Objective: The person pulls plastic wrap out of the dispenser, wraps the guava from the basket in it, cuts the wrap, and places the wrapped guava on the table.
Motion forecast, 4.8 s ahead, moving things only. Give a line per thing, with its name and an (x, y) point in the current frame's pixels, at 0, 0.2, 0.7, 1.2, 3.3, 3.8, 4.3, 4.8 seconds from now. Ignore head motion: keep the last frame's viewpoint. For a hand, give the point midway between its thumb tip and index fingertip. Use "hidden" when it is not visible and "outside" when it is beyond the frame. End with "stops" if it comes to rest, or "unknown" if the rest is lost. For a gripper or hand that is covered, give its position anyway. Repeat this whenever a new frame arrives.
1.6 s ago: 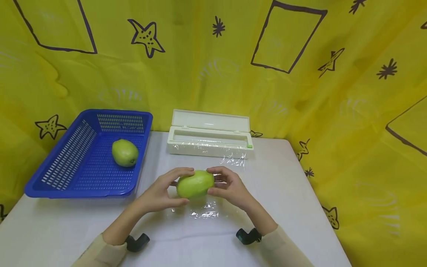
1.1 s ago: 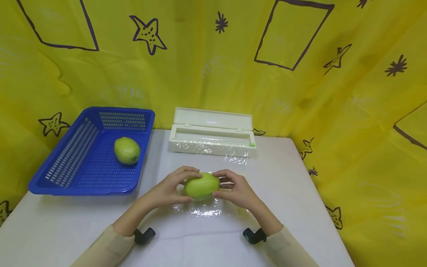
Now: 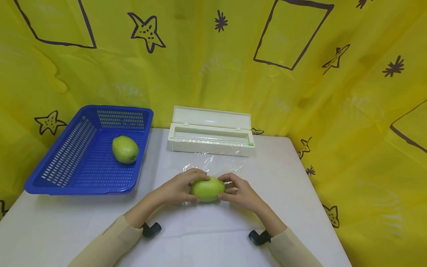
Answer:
green guava: (207, 189) (208, 193) (208, 213) (212, 169) hidden (204, 186) (206, 180) (208, 179)
clear plastic wrap sheet: (209, 171) (209, 172) (209, 176) (207, 184) (205, 181) stops
left hand: (207, 191) (207, 197) (207, 213) (210, 171) (173, 217) (173, 218) (174, 215) (174, 215)
right hand: (222, 189) (222, 194) (219, 211) (222, 170) unknown

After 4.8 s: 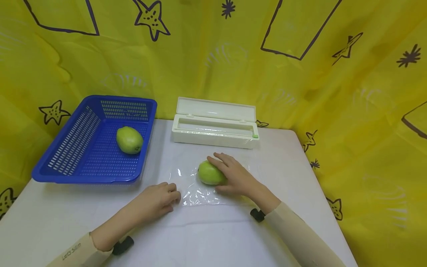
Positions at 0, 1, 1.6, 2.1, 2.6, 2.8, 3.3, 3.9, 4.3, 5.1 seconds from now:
clear plastic wrap sheet: (209, 174) (212, 171) (213, 165) (213, 164) stops
left hand: (178, 206) (223, 190) (216, 180) (216, 179) (213, 177) (213, 177) (215, 178) (214, 173) (222, 169) (220, 173)
right hand: (215, 174) (241, 196) (239, 171) (233, 181) (238, 171) (234, 173) (233, 176) (228, 168) (225, 165) (225, 164)

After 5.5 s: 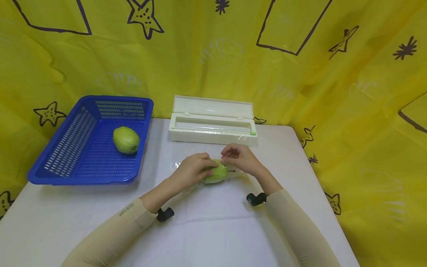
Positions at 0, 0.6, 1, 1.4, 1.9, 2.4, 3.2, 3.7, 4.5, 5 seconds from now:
left hand: (218, 171) (211, 164) (198, 183) (199, 171) (200, 167) (211, 171) (209, 168) (204, 159) (215, 176) (216, 168)
right hand: (225, 157) (213, 169) (211, 171) (212, 171) (210, 168) (211, 168) (212, 167) (209, 164) (212, 158) (212, 159)

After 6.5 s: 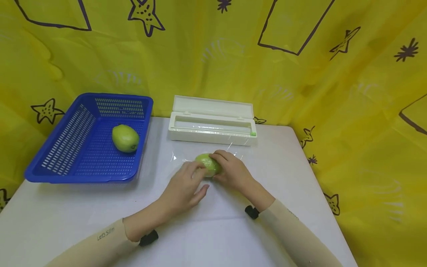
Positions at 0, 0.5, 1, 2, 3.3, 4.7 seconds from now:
green guava: (208, 165) (207, 164) (208, 162) (210, 159) (207, 153) (210, 146)
clear plastic wrap sheet: (209, 155) (208, 154) (208, 153) (210, 152) (209, 149) (210, 142)
left hand: (211, 176) (209, 178) (208, 169) (209, 160) (209, 161) (209, 148)
right hand: (215, 167) (215, 165) (214, 162) (216, 163) (212, 154) (214, 147)

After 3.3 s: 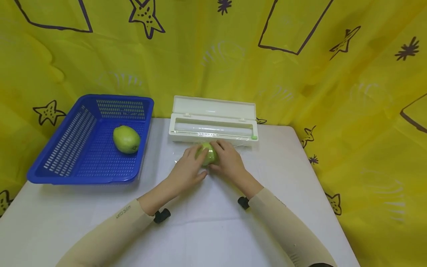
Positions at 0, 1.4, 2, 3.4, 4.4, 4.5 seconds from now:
green guava: (208, 154) (210, 146) stops
left hand: (210, 161) (210, 149) (211, 147) (210, 150) stops
right hand: (212, 155) (215, 148) (215, 145) (212, 147) stops

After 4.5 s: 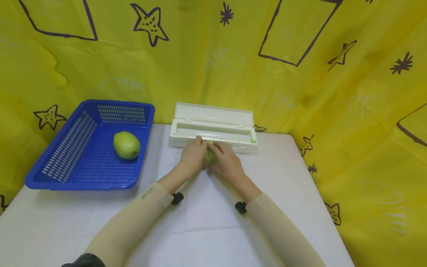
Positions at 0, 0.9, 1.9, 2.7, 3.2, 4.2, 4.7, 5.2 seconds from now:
clear plastic wrap sheet: (211, 150) (209, 148) (209, 151) (209, 149) (209, 149) (208, 148) (206, 149) (202, 150)
left hand: (208, 156) (209, 154) (211, 154) (212, 152) (209, 155) (210, 153) (205, 150) (187, 165)

